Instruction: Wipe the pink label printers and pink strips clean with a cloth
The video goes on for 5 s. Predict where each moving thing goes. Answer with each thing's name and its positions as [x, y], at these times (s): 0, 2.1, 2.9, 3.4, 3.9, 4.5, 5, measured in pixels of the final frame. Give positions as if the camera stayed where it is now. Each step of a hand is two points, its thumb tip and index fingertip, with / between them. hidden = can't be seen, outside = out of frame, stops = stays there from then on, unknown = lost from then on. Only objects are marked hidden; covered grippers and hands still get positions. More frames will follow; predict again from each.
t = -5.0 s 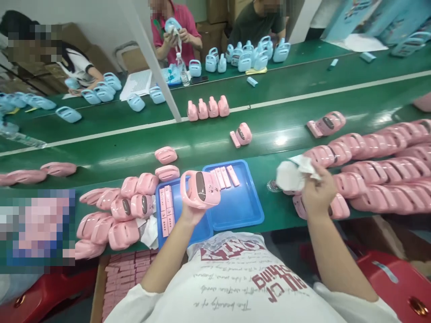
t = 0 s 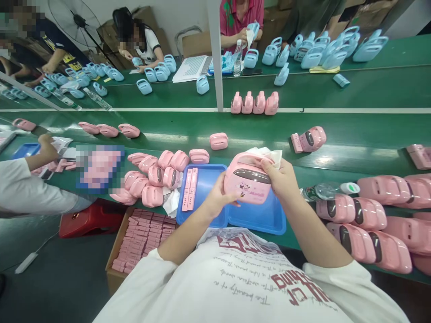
pink label printer with handle: [247, 180] [245, 168] [245, 164] [244, 165] [255, 185] [247, 185] [278, 175]
pink label printer with handle: [219, 141] [219, 141] [219, 141] [219, 141] [219, 141] [219, 141] [241, 134]
white wiping cloth: [267, 156] hidden [270, 162] [278, 162] [265, 164] [270, 182] [294, 175]
left hand: [239, 186]/[238, 173] [227, 168]/[246, 171] [232, 167]/[251, 167] [247, 177]/[248, 167] [251, 203]/[245, 173] [237, 184]/[236, 173] [232, 147]/[232, 140]

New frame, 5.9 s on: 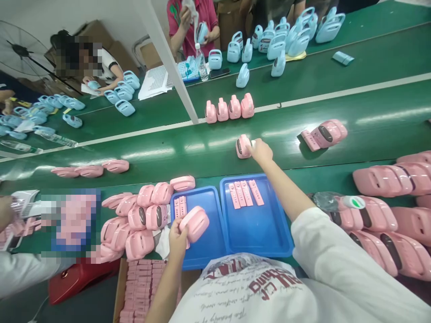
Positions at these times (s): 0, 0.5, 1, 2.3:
pink label printer with handle: [194, 224] [188, 227] [125, 260] hidden
white wiping cloth: [254, 144] [269, 191] [264, 158] [366, 200]
small pink strip box: [256, 192] [262, 177] [255, 157] [272, 163]
left hand: [187, 225]/[185, 221] [185, 226]/[181, 221] [161, 221]/[167, 216] [243, 269]/[223, 216]
right hand: [247, 149]/[254, 148] [262, 177]/[266, 175] [255, 156]/[258, 154] [347, 212]/[335, 193]

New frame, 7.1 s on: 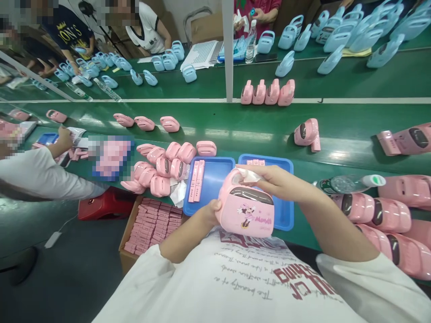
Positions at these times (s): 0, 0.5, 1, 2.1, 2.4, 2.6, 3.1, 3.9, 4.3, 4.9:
pink label printer with handle: hidden hidden hidden [235, 171] [242, 175] [250, 178] [242, 176] [255, 175] [256, 174] [250, 194]
white wiping cloth: [249, 175] [275, 154] [260, 160] [272, 175] [276, 175] [285, 164] [260, 168] [286, 168] [285, 165] [279, 181]
right hand: [248, 180]/[231, 169] [269, 167]/[255, 164] [257, 184]/[240, 169] [281, 166]/[270, 161] [277, 166]/[269, 166] [283, 167]/[271, 164] [255, 192]/[249, 175] [261, 182]/[263, 159] [269, 174]/[265, 158] [267, 187]/[265, 188]

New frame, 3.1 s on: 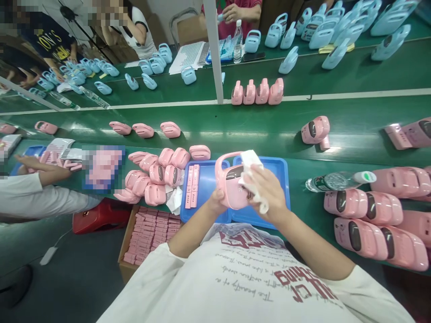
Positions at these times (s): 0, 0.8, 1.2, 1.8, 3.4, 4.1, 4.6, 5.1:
pink label printer with handle: [236, 182] [249, 180] [250, 179] [246, 198] [257, 128] [270, 130] stops
pink label printer with handle: [170, 129] [170, 129] [170, 129] [170, 129] [170, 129] [188, 128] [224, 165] [244, 197]
white wiping cloth: [253, 175] [278, 172] [278, 169] [274, 185] [268, 138] [266, 165] [242, 169] [261, 181]
small pink strip box: [257, 167] [257, 167] [257, 167] [257, 167] [247, 130] [258, 133] stops
left hand: [223, 188]/[241, 173] [247, 190]/[238, 165] [235, 174]/[237, 164] [235, 177]/[245, 184] [253, 141]/[250, 134] [186, 120]/[190, 120] [220, 162]/[234, 157] [244, 218]/[241, 174]
right hand: [249, 200]/[242, 183] [255, 189]/[256, 164] [262, 180]/[258, 162] [261, 192]/[260, 192] [259, 139]/[263, 138] [268, 160]/[266, 161] [244, 162]/[232, 163] [265, 197]/[239, 177]

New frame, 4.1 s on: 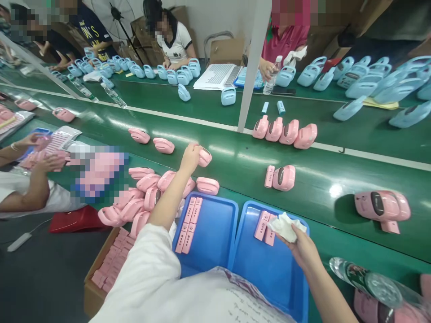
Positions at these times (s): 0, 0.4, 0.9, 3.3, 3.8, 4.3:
pink label printer with handle: [202, 156] [241, 238] [267, 318] [229, 260] [250, 304] [235, 282]
white wiping cloth: [286, 226] [261, 244] [296, 297] hidden outside outside
left hand: [203, 149]/[206, 150] [243, 256]/[266, 259] outside [196, 280]/[242, 249] outside/[255, 272] [234, 322]/[244, 262]
right hand: [290, 222]/[286, 220] [269, 241]/[248, 225] outside/[259, 262] unknown

